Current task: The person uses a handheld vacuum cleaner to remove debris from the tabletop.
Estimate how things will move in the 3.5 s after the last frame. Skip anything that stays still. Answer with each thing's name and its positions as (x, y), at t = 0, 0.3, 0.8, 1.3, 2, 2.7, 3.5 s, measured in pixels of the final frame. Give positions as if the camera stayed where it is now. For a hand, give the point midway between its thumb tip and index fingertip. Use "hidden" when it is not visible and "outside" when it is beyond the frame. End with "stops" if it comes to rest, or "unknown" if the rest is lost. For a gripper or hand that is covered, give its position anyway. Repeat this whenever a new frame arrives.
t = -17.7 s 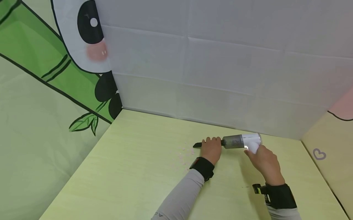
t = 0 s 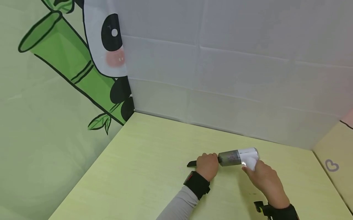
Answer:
white handheld vacuum cleaner with black nozzle: (230, 158) (224, 165) (215, 162) (217, 161) (233, 166) (235, 171) (233, 168)
left hand: (208, 162) (203, 167) (193, 164) (196, 164) (211, 169) (211, 175) (210, 172)
right hand: (243, 169) (237, 178) (226, 175) (229, 174) (247, 182) (250, 184) (247, 178)

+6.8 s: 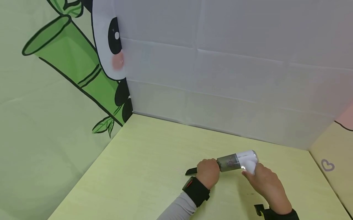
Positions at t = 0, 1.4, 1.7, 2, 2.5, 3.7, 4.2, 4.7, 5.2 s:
white handheld vacuum cleaner with black nozzle: (229, 163) (224, 167) (221, 166) (224, 168) (226, 169) (222, 162) (218, 160) (214, 154) (227, 155)
left hand: (208, 169) (202, 172) (200, 171) (201, 171) (203, 172) (198, 167) (194, 165) (191, 160) (203, 162)
right hand: (243, 172) (237, 178) (234, 178) (237, 180) (238, 181) (235, 173) (231, 171) (227, 165) (239, 167)

